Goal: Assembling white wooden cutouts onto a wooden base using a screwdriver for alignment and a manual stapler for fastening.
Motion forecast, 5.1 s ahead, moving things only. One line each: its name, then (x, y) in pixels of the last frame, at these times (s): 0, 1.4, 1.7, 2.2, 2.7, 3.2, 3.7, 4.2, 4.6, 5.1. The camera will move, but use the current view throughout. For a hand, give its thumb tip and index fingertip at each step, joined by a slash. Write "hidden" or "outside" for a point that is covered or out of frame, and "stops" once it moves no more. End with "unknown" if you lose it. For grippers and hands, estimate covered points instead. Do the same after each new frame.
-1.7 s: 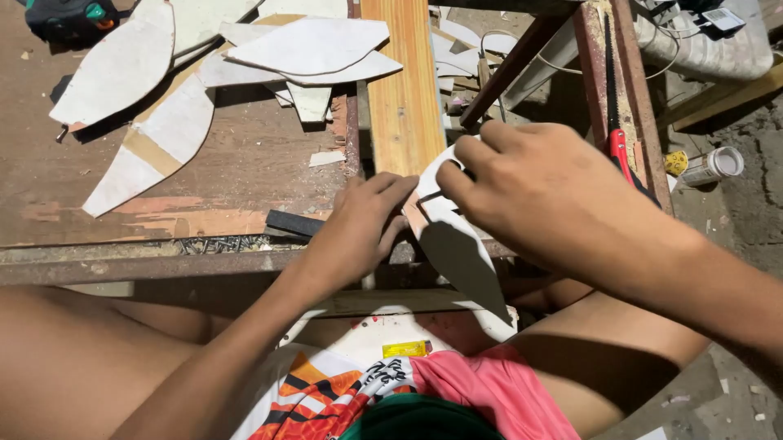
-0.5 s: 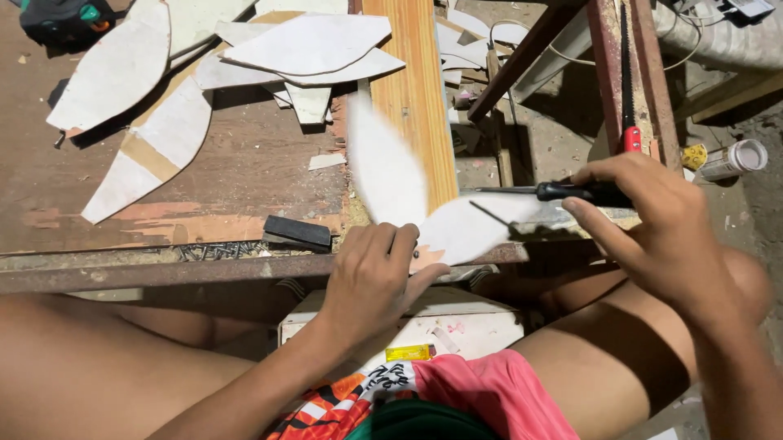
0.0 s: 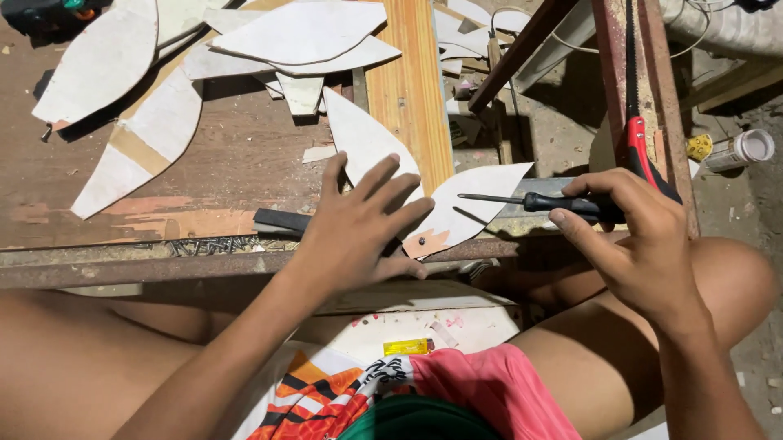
black-handled screwdriver: (538, 202) (470, 239) (463, 249) (469, 242) (469, 232) (471, 223) (470, 225) (473, 227) (470, 232) (464, 237)
left hand: (429, 273)/(427, 202) (421, 255)/(428, 203) stops
right hand: (560, 212)/(572, 195) (522, 279)/(499, 240) (520, 294)/(491, 281) (469, 254)/(560, 260) (498, 246)/(522, 205) (525, 233)/(500, 193) (497, 238)/(499, 200) (485, 249)/(499, 177) (482, 206)/(564, 232) (470, 224)/(551, 239)

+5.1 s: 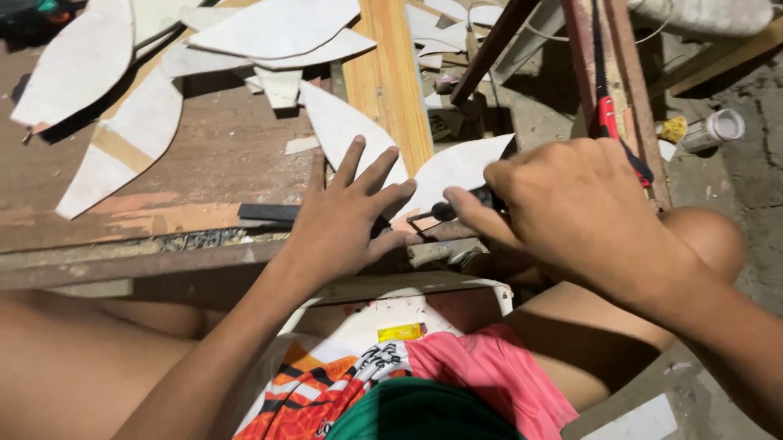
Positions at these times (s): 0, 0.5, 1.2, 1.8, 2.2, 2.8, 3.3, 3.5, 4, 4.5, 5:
right hand: (452, 197)/(529, 207) (458, 187)/(542, 210) (478, 216)/(443, 184) (489, 199)/(463, 168) (456, 218)/(456, 169) (489, 209)/(462, 165) (464, 205)/(478, 150) (490, 204)/(458, 173) (495, 214)/(464, 184) (491, 223)/(457, 187) (453, 210)/(460, 145)

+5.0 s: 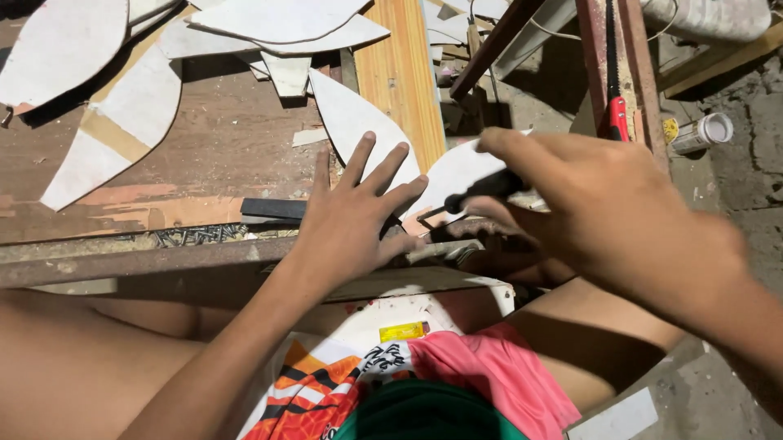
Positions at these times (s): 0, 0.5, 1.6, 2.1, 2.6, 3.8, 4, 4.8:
black-handled screwdriver: (465, 199) (459, 212) (463, 198) (451, 208) (456, 211) (445, 206) (439, 210) (446, 198)
left hand: (423, 244)/(425, 181) (423, 237)/(426, 179) (422, 236)/(426, 179) (422, 237)/(424, 179) (425, 238)/(425, 179) (417, 226)/(422, 179) (418, 228)/(420, 180) (425, 233)/(426, 180)
right hand: (477, 212)/(488, 145) (471, 197)/(549, 219) (487, 206)/(510, 169) (519, 214)/(475, 179) (462, 213)/(519, 195) (440, 204)/(445, 223) (483, 211)/(455, 204) (434, 193)/(433, 213)

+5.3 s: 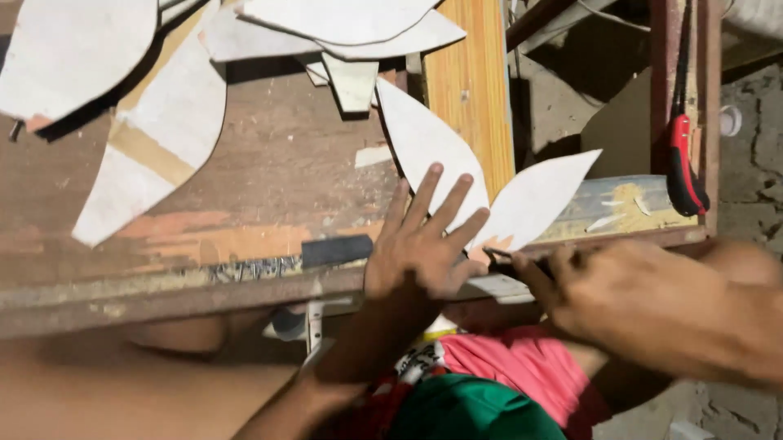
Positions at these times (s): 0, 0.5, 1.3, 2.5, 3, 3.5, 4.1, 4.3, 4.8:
black-handled screwdriver: (514, 258) (548, 268) (650, 170) (640, 193) (681, 226) (650, 212) (655, 215) stops
V-shaped pair of white leaf cutouts screwed together: (489, 222) (489, 222) (488, 224) (523, 242) (583, 239) (529, 268) (507, 261) (510, 259) (504, 255)
left hand: (486, 271)/(488, 207) (482, 271)/(486, 217) (489, 273)/(481, 231) (447, 309)/(412, 281) (515, 351)/(531, 312) (585, 371)/(581, 372) (424, 208)/(411, 200) (426, 205)/(409, 197) (417, 195)/(401, 195)
right hand: (568, 286)/(506, 254) (525, 248)/(510, 264) (689, 182)/(668, 175) (630, 223)/(616, 188) (668, 229)/(613, 209) (621, 206)/(620, 208) (624, 210)/(608, 198) (624, 207)/(605, 195) (626, 208)/(612, 192)

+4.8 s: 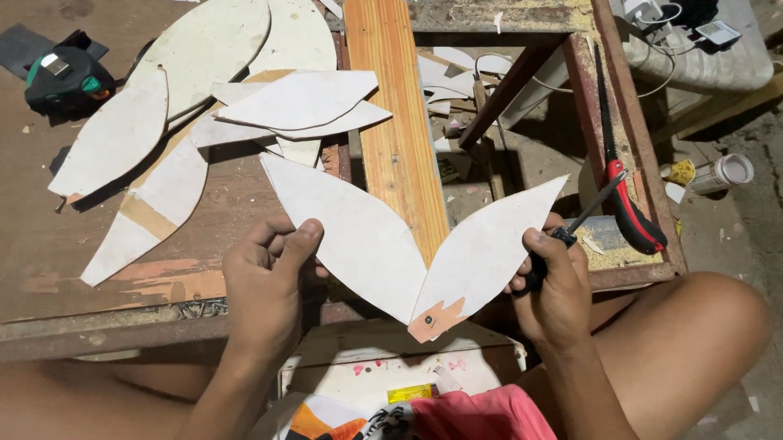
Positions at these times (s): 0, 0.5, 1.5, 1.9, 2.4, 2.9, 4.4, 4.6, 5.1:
black-handled screwdriver: (562, 236) (561, 233) (565, 233) (563, 233) (494, 234) (448, 270) (416, 376) (419, 375) (435, 373)
V-shaped pair of white leaf cutouts screwed together: (423, 282) (420, 278) (418, 273) (420, 272) (374, 232) (388, 249) stops
left hand: (317, 224)/(317, 229) (307, 220)/(308, 227) (293, 214)/(292, 220) (291, 221)/(286, 224) (331, 235)/(305, 206) (309, 229)/(272, 200) (347, 337)/(345, 327) (366, 351)/(364, 334) (416, 353)/(411, 360)
right hand: (532, 234)/(522, 222) (531, 232)/(521, 217) (535, 229)/(525, 214) (530, 227)/(531, 227) (490, 238)/(480, 217) (442, 285)/(429, 267) (416, 406)/(414, 362) (412, 400)/(416, 355) (434, 404)/(426, 350)

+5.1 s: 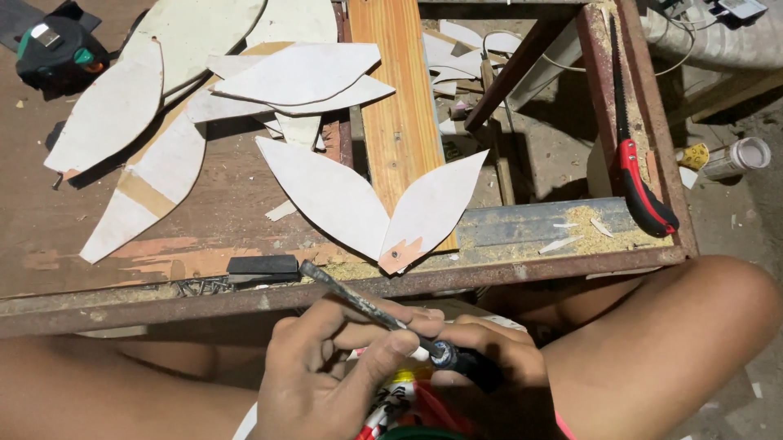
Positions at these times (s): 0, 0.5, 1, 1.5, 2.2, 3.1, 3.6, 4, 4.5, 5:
black-handled screwdriver: (434, 351) (441, 350) (596, 325) (579, 313) (560, 300) (505, 310) (479, 347) (453, 318) (455, 309) (450, 305)
left hand: (415, 330)/(410, 337) (422, 315)/(415, 322) (560, 356)/(565, 346) (532, 374)/(520, 387) (479, 313)/(492, 304) (442, 359)/(463, 334) (443, 345)/(437, 335) (361, 274)/(353, 253) (381, 260)/(311, 221) (381, 258)/(319, 227)
right hand: (433, 383)/(426, 328) (455, 374)/(443, 332) (667, 350)/(702, 364) (677, 279)/(697, 311) (677, 272)/(651, 297) (588, 247)/(527, 298) (511, 351)/(497, 370) (455, 333)/(460, 339) (456, 322)/(461, 319) (447, 317)/(461, 326)

